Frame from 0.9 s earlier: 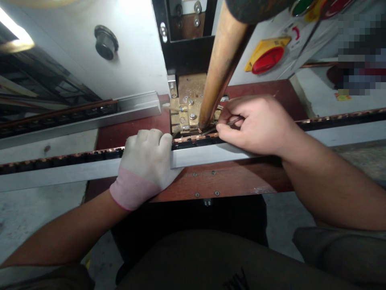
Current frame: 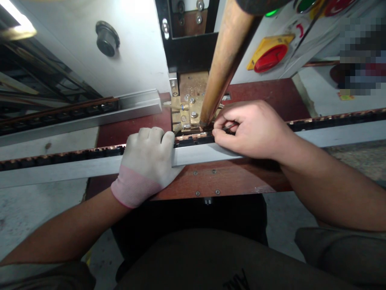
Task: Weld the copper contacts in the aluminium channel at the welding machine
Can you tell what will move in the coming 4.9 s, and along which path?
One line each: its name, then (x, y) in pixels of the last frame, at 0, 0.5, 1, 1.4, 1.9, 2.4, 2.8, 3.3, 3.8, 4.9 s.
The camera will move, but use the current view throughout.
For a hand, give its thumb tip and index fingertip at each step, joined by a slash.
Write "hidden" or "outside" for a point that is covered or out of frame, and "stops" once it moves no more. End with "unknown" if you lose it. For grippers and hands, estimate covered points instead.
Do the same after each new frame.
thin brazing wire strip: (306, 50) (308, 52) (317, 66) (297, 63) (296, 60) (311, 61) (301, 61) (305, 60) (309, 58) (319, 54)
left hand: (185, 159)/(168, 147) (185, 159)/(170, 146) (183, 157)/(177, 140) (183, 156)/(178, 139) (181, 154)/(177, 139) (183, 157)/(178, 139) (182, 156)/(177, 140) (182, 156)/(178, 139) (184, 156)/(177, 142) (191, 158)/(171, 141)
right hand: (218, 127)/(215, 137) (214, 127)/(208, 134) (214, 131)/(201, 135) (213, 131)/(200, 134) (212, 134)/(197, 140) (213, 133)/(200, 138) (211, 136)/(196, 143) (211, 136)/(200, 142) (211, 134)/(199, 138) (212, 125)/(218, 133)

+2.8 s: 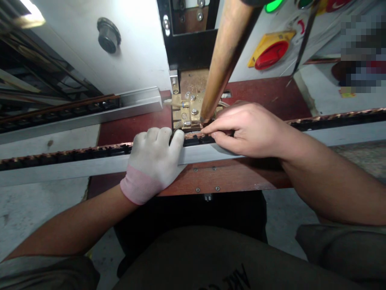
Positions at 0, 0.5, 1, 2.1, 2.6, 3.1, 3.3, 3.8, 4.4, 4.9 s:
aluminium channel with copper contacts: (199, 151) (198, 151) (198, 150) (198, 143) (196, 141) (197, 141) (198, 144) (199, 148) stops
thin brazing wire strip: (301, 56) (305, 56) (309, 54) (319, 50) (312, 47) (313, 47) (317, 45) (316, 47) (316, 48) (314, 51)
left hand: (183, 153)/(178, 137) (183, 153)/(179, 136) (184, 153)/(177, 139) (192, 155)/(171, 138) (175, 153)/(158, 139) (173, 154)/(153, 141) (177, 153)/(155, 143) (188, 155)/(168, 144) (185, 155)/(176, 134) (180, 154)/(180, 133)
right hand: (211, 133)/(197, 140) (211, 133)/(200, 140) (211, 131)/(199, 135) (213, 122)/(219, 130) (217, 118)/(213, 120) (219, 118)/(212, 121) (221, 115)/(215, 116) (217, 118)/(215, 123) (215, 124)/(212, 129) (215, 126)/(208, 133)

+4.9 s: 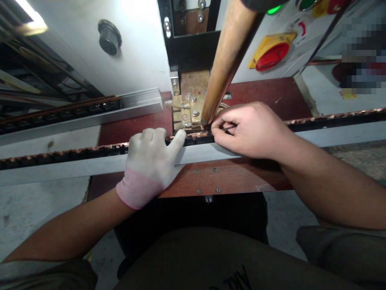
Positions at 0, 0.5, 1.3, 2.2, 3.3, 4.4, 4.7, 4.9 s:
aluminium channel with copper contacts: (199, 151) (199, 153) (200, 153) (201, 144) (198, 142) (199, 150) stops
thin brazing wire strip: (315, 53) (314, 59) (307, 60) (317, 50) (320, 50) (312, 48) (294, 47) (313, 51)
left hand: (180, 155)/(180, 134) (180, 153)/(181, 138) (178, 151)/(181, 140) (190, 157)/(172, 135) (169, 154)/(157, 142) (181, 152)/(171, 147) (185, 156)/(172, 140) (184, 157)/(179, 134)
right hand: (216, 127)/(209, 134) (213, 133)/(199, 134) (213, 135)/(197, 139) (216, 122)/(220, 131) (221, 119)/(214, 123) (214, 123)/(220, 133) (216, 125)/(212, 131) (215, 125)/(211, 131)

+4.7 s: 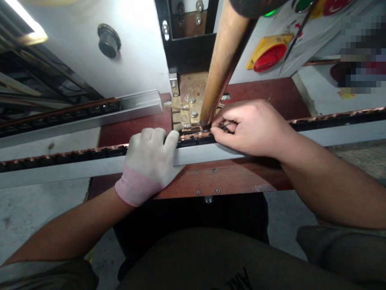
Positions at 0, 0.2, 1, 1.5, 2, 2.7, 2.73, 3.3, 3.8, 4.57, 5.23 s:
aluminium channel with copper contacts: (198, 151) (198, 151) (198, 150) (198, 150) (198, 150) (198, 151) (198, 151) (199, 152) (198, 150) (200, 143) (197, 143)
thin brazing wire strip: (291, 48) (309, 52) (308, 53) (310, 52) (298, 52) (301, 55) (304, 56) (298, 55) (299, 52) (301, 55) (302, 46)
left hand: (185, 157)/(172, 141) (183, 158)/(178, 135) (182, 157)/(180, 135) (183, 157)/(181, 134) (183, 156)/(181, 134) (177, 155)/(181, 135) (177, 155)/(181, 134) (176, 155)/(182, 135) (193, 158)/(173, 140) (191, 155)/(176, 135) (173, 156)/(157, 142)
right hand: (215, 126)/(212, 132) (214, 126)/(211, 132) (215, 123)/(212, 127) (215, 127)/(211, 134) (213, 130)/(200, 133) (212, 132)/(199, 137) (212, 132)/(199, 137) (212, 134)/(195, 139) (212, 130)/(210, 136) (212, 121)/(214, 129) (213, 120)/(212, 124)

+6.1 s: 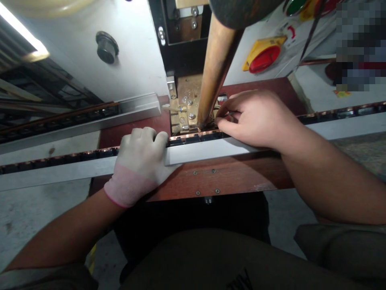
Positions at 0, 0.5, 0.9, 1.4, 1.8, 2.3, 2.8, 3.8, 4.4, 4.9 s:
thin brazing wire strip: (305, 50) (304, 56) (301, 57) (298, 57) (292, 57) (296, 57) (290, 57) (302, 58) (284, 44) (264, 60)
left hand: (180, 158)/(161, 148) (184, 157)/(171, 148) (185, 158)/(172, 148) (187, 159)/(171, 148) (187, 159)/(170, 148) (187, 160)/(171, 149) (188, 160)/(171, 149) (184, 159)/(171, 150) (182, 156)/(171, 150) (186, 157)/(171, 147)
right hand: (219, 117)/(215, 120) (214, 125)/(210, 133) (213, 128)/(208, 134) (213, 127)/(208, 135) (213, 127)/(209, 133) (210, 129)/(209, 135) (211, 130)/(208, 135) (208, 134)/(197, 135) stops

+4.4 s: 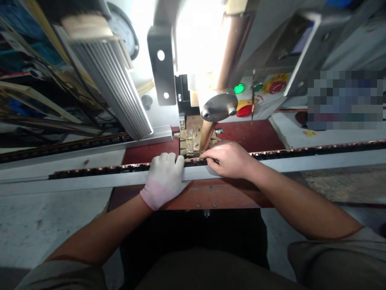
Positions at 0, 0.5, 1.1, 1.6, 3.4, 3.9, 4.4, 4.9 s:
thin brazing wire strip: (252, 109) (243, 115) (245, 116) (246, 116) (249, 104) (250, 111) (249, 111) (248, 109)
left hand: (187, 174)/(179, 168) (190, 174)/(179, 165) (189, 173)/(178, 165) (200, 180)/(185, 168) unknown

